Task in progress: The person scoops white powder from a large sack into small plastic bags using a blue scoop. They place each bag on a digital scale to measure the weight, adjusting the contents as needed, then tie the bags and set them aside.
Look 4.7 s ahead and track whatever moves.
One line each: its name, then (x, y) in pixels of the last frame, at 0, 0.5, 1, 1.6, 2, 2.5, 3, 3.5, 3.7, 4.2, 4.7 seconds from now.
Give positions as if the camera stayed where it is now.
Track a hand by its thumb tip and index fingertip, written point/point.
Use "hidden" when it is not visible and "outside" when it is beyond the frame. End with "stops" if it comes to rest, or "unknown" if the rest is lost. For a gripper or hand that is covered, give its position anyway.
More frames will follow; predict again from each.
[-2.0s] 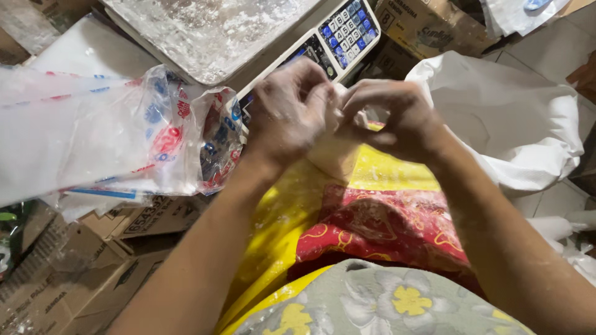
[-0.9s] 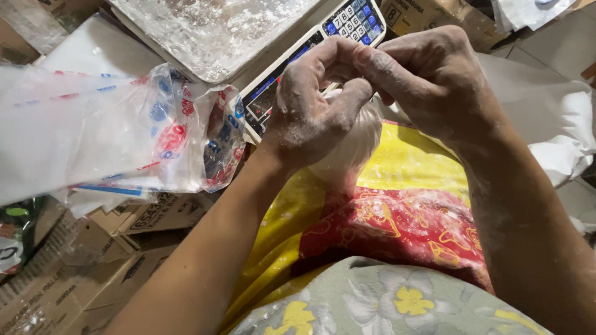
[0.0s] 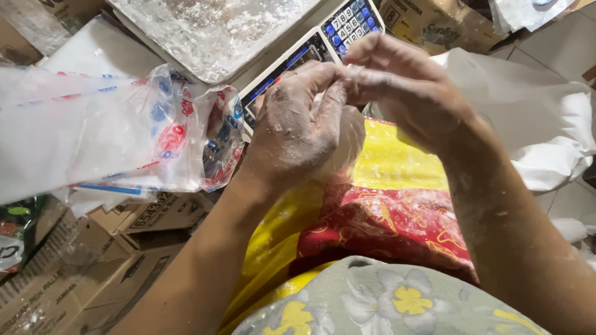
knotted plastic bag of white powder: (343, 144) (319, 160) (315, 137) (346, 127) (413, 125) (560, 172) outside (564, 310) outside (564, 310) (545, 292)
left hand: (342, 77)/(353, 74) (327, 55)/(342, 84) (328, 29)/(340, 45) (341, 165)/(334, 118) (414, 147)/(397, 112) (588, 176)/(544, 150) outside outside/(564, 259) (587, 328)/(579, 282) outside (551, 307)/(577, 315)
right hand: (355, 73)/(354, 63) (317, 102)/(317, 129) (327, 134)/(315, 80) (343, 165)/(331, 130) (405, 156)/(398, 126) (547, 195)/(530, 175) outside outside/(582, 297) outside outside outside

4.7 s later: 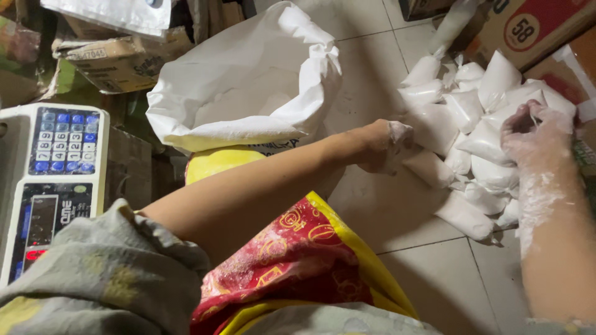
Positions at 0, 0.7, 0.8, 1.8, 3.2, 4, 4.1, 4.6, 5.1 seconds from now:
knotted plastic bag of white powder: (384, 162) (276, 179) (276, 179) hidden hidden hidden hidden hidden hidden
open clear plastic bag: hidden hidden hidden outside outside outside outside outside (73, 226)
left hand: (396, 167)/(416, 153) (259, 175)/(253, 141) (231, 181)/(226, 147) outside outside (1, 306)/(44, 288) outside/(38, 288) outside outside
right hand: (536, 105)/(534, 102) (387, 61)/(396, 54) (349, 65)/(361, 55) outside outside (29, 317)/(46, 310) (9, 316)/(27, 310) outside (11, 137)/(3, 146)

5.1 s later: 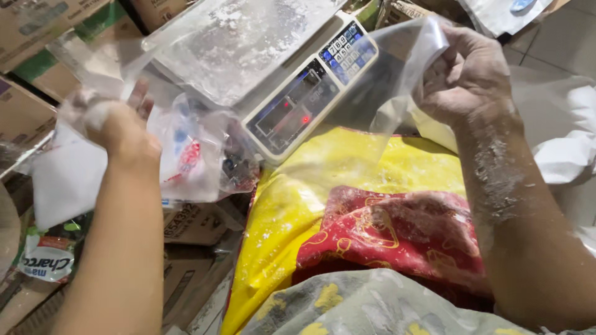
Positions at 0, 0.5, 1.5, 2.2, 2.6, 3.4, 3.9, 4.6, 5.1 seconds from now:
open clear plastic bag: (377, 107) (363, 124) (354, 124) (390, 125) (415, 116) (423, 152) (388, 119) (398, 116) (391, 119)
empty clear plastic bag: (126, 88) (123, 132) (132, 132) (132, 132) hidden hidden hidden hidden hidden
left hand: (92, 97)/(78, 87) (96, 139)/(115, 137) (346, 81)/(358, 89) (375, 73)/(373, 79) (407, 112)/(384, 85) (431, 142)/(436, 111) (465, 159)/(469, 156) (478, 154)/(467, 150) (471, 155)/(461, 158)
right hand: (449, 24)/(430, 25) (407, 59)/(400, 65) (363, 100)/(372, 110) (428, 99)/(420, 94) (463, 99)/(462, 96) (488, 137)/(494, 131) (466, 165)/(495, 153) (504, 162)/(515, 123) (502, 176)/(506, 151)

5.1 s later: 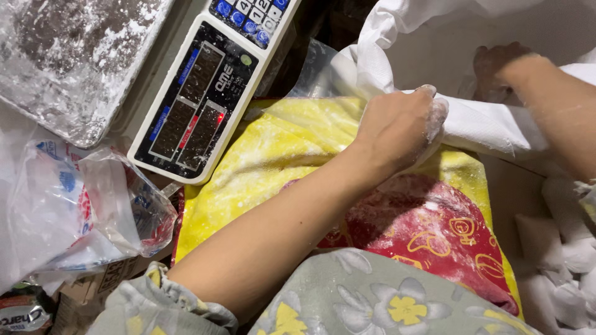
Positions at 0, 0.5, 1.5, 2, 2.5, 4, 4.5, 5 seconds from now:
open clear plastic bag: (331, 79) (426, 137) (395, 131) (408, 136) (424, 83) (468, 61) (448, 55) (414, 43)
powder-coated scoop: hidden (506, 65) (427, 70) (441, 53) outside outside (518, 16) (497, 31)
left hand: (438, 111)/(426, 114) (433, 114)/(432, 76) (381, 118)/(388, 108) (384, 114)/(406, 94) (421, 33)/(434, 32) outside outside (391, 9)/outside
right hand: (489, 93)/(494, 59) (491, 88)/(498, 63) (409, 66)/(412, 60) (447, 42)/(446, 42) outside outside unknown

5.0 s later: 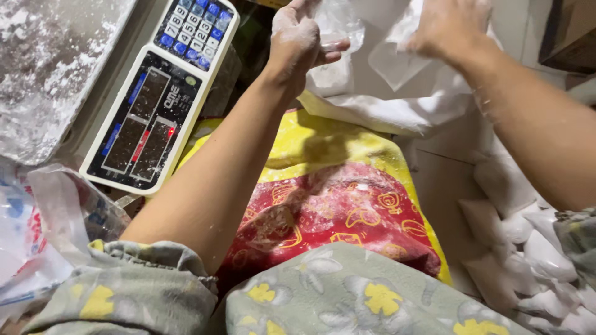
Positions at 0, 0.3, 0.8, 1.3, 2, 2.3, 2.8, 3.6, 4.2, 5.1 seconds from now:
open clear plastic bag: (333, 61) (332, 57) (327, 50) (323, 46) (320, 49) (318, 51) (320, 61) (339, 59) (337, 58) (333, 53)
powder-coated scoop: (400, 52) (399, 58) (396, 67) (394, 75) (391, 86) (394, 78) (398, 50) outside outside (389, 32)
left hand: (309, 36)/outside (305, 41)/outside (303, 57)/(310, 8) (300, 60)/(305, 11) (295, 62)/(299, 14) (292, 61)/(295, 13) (295, 53)/(295, 4) (344, 1)/outside (334, 12)/outside (318, 23)/outside

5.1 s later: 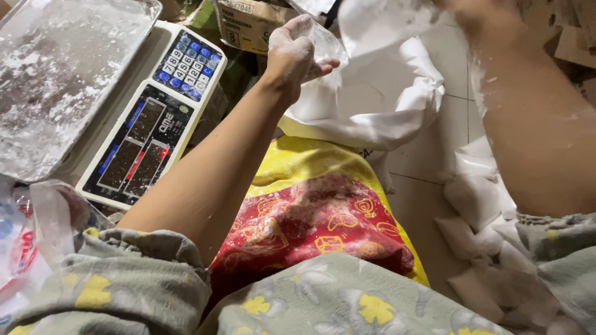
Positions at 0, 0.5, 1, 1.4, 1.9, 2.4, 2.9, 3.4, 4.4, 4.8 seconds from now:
open clear plastic bag: (320, 84) (315, 82) (315, 86) (315, 73) (305, 39) outside (10, 23) outside outside outside
powder-coated scoop: (370, 64) (380, 77) hidden hidden hidden hidden hidden hidden hidden hidden
left hand: (306, 57)/(308, 19) (301, 61)/(302, 22) (304, 59)/(307, 19) (299, 45)/(300, 6) outside outside outside outside outside outside

